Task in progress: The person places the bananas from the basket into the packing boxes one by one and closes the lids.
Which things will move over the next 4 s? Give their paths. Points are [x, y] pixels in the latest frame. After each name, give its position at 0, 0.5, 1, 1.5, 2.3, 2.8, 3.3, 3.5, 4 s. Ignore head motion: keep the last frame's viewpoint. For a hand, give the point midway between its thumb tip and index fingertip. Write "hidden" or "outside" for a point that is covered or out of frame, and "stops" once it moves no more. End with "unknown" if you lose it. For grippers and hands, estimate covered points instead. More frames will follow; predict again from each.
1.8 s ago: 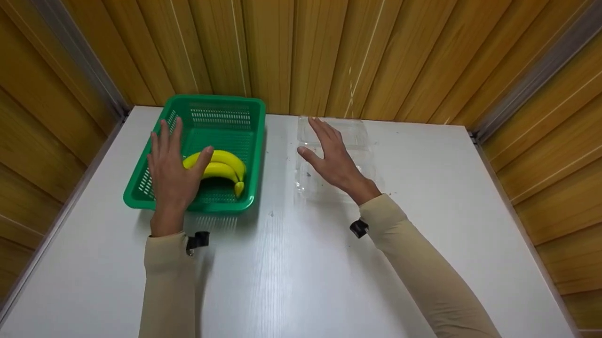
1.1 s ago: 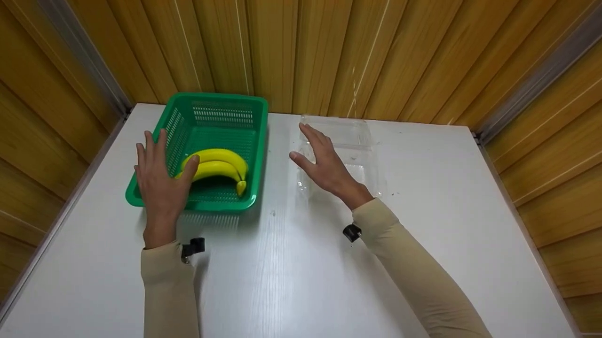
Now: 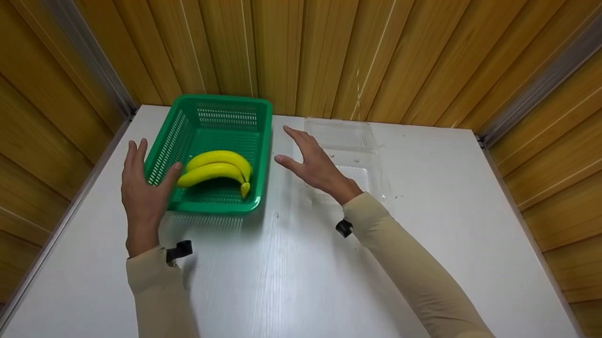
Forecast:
left hand: [165, 154] [162, 160] [164, 168] [165, 173] [166, 177] stops
right hand: [285, 144] [281, 144] [273, 146] [272, 151] [267, 153] [260, 151] [254, 151] [253, 152] [248, 152]

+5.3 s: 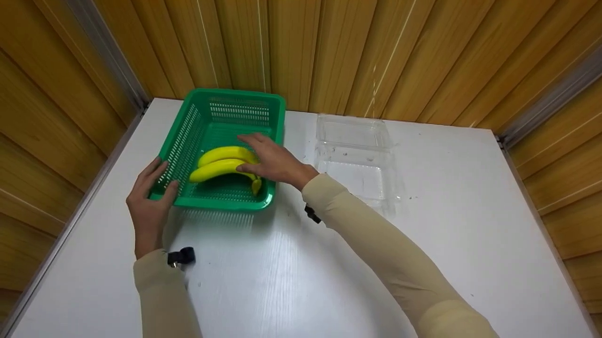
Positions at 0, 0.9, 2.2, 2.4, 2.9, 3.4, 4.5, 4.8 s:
yellow banana bunch: [231, 161] [230, 160] [226, 156] [225, 155] [223, 149] [223, 145] [233, 142] [239, 142]
right hand: [242, 156] [236, 160] [235, 160] [235, 159] [237, 152] [239, 147] [252, 146] [258, 147]

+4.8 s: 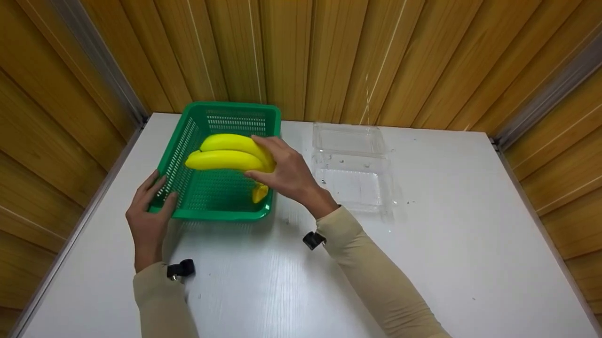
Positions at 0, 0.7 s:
yellow banana bunch: [234, 153] [253, 152]
right hand: [254, 157] [272, 158]

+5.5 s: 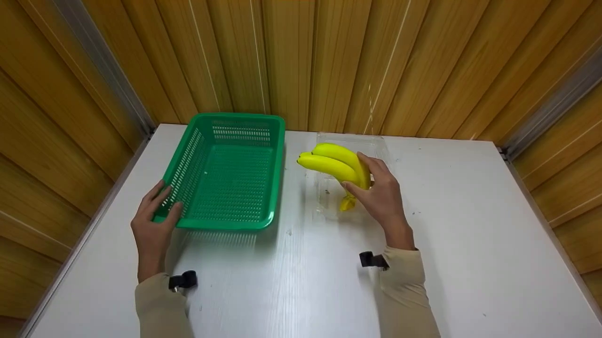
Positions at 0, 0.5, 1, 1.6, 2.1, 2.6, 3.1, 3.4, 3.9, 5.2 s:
yellow banana bunch: [339, 163] [348, 162] [357, 162] [360, 164] [362, 167] [361, 172] [359, 174] [359, 176] [357, 177] [354, 181]
right hand: [355, 171] [365, 169] [374, 170] [377, 172] [378, 174] [376, 177] [376, 180] [375, 181] [372, 183] [369, 184]

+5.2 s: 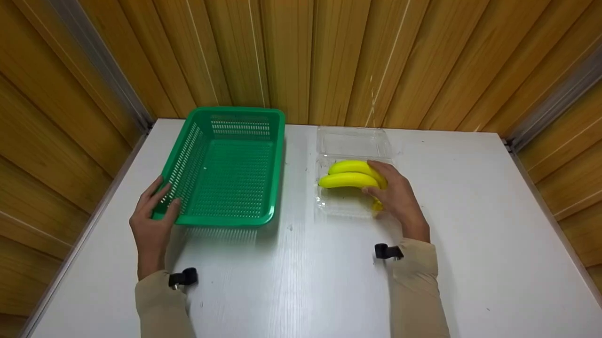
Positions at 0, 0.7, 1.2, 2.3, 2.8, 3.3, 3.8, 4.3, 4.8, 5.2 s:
left hand: [178, 195] [178, 195] [179, 195] [178, 194] [178, 195] [178, 193] [174, 190] [166, 184] [176, 179] [198, 175]
right hand: [371, 178] [373, 177] [388, 167] [405, 174] [402, 181] stops

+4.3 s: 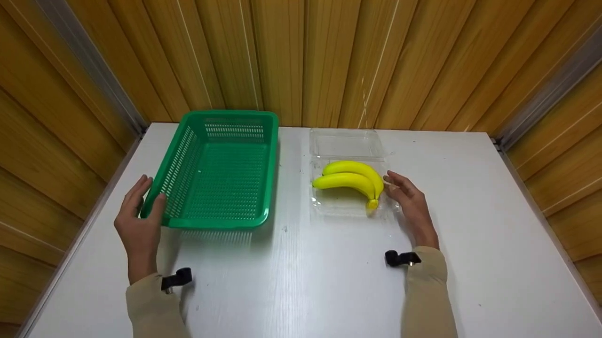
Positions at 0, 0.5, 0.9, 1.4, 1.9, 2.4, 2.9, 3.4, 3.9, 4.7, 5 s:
left hand: [160, 188] [170, 182] [192, 178] [216, 173] [239, 169] [261, 167] [280, 166] [295, 165] [310, 167] [318, 173] [319, 177]

